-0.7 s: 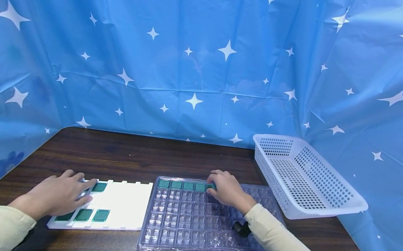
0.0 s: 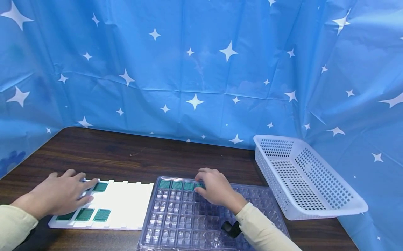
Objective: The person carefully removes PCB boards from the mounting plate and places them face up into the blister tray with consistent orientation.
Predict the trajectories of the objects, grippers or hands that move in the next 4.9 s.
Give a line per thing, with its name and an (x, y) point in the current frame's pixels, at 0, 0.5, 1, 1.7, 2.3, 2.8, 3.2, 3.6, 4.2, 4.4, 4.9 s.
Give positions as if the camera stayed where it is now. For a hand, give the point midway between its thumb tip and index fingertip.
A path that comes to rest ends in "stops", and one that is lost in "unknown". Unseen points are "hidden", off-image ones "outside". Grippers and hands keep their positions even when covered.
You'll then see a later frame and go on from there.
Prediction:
right hand: (185, 179) (168, 180) (144, 183) (114, 195) (107, 199) (105, 203) (101, 205) (100, 207) (101, 209) stops

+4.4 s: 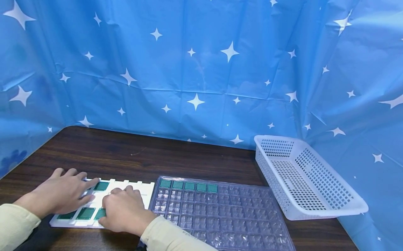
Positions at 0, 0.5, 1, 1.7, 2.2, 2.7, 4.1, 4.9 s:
small green circuit board: (102, 214) (102, 214) (102, 214) (102, 214) (105, 210) (117, 202) (145, 192) (153, 190)
right hand: (103, 208) (103, 209) (104, 210) (104, 210) (106, 205) (118, 197) (141, 186) (147, 185)

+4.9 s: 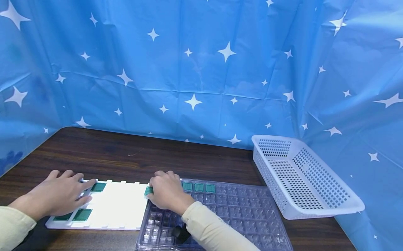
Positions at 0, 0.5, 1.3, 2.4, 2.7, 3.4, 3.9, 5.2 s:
small green circuit board: (150, 191) (155, 191) (159, 192) (160, 193) (160, 194) (160, 194) (160, 194) hidden
left hand: (95, 185) (95, 185) (94, 185) (93, 185) (93, 185) (89, 184) (81, 182) (77, 184)
right hand: (145, 186) (149, 185) (154, 190) (155, 192) (153, 190) (153, 188) (153, 189) (123, 184)

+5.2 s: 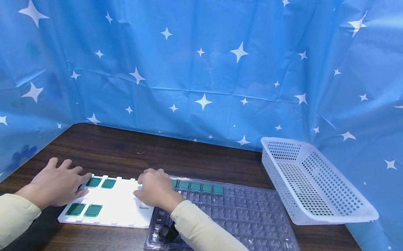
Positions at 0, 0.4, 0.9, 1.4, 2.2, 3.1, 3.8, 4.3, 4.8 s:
small green circuit board: (108, 183) (108, 183) (108, 183) (108, 183) (108, 183) (109, 183) (115, 183) (122, 181) (132, 182)
right hand: (133, 182) (125, 182) (120, 180) (113, 180) (106, 180) (109, 181) (115, 180) (121, 176) (129, 176)

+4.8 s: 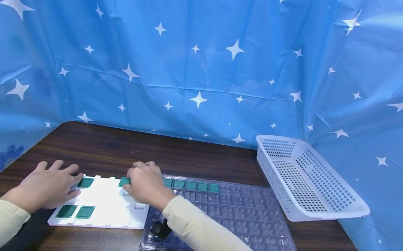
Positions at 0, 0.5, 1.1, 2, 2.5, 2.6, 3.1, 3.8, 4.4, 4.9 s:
small green circuit board: (125, 183) (143, 184) (163, 187) (176, 192) stops
right hand: (123, 176) (139, 178) (156, 180) (169, 185) (170, 186) (169, 186) (170, 187) (165, 186) (137, 187) (117, 198)

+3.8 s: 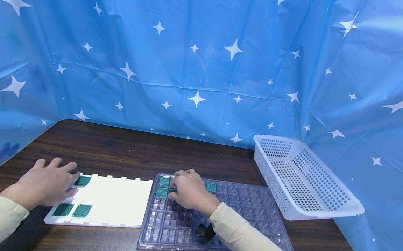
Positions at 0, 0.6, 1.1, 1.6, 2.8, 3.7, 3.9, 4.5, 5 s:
small green circuit board: (82, 211) (82, 211) (82, 211) (82, 211) (79, 211) (79, 210) (79, 210) (91, 206) (105, 203)
right hand: (163, 185) (134, 186) (114, 197) (94, 201) (82, 206) (83, 207) (83, 206) (94, 202) (107, 200)

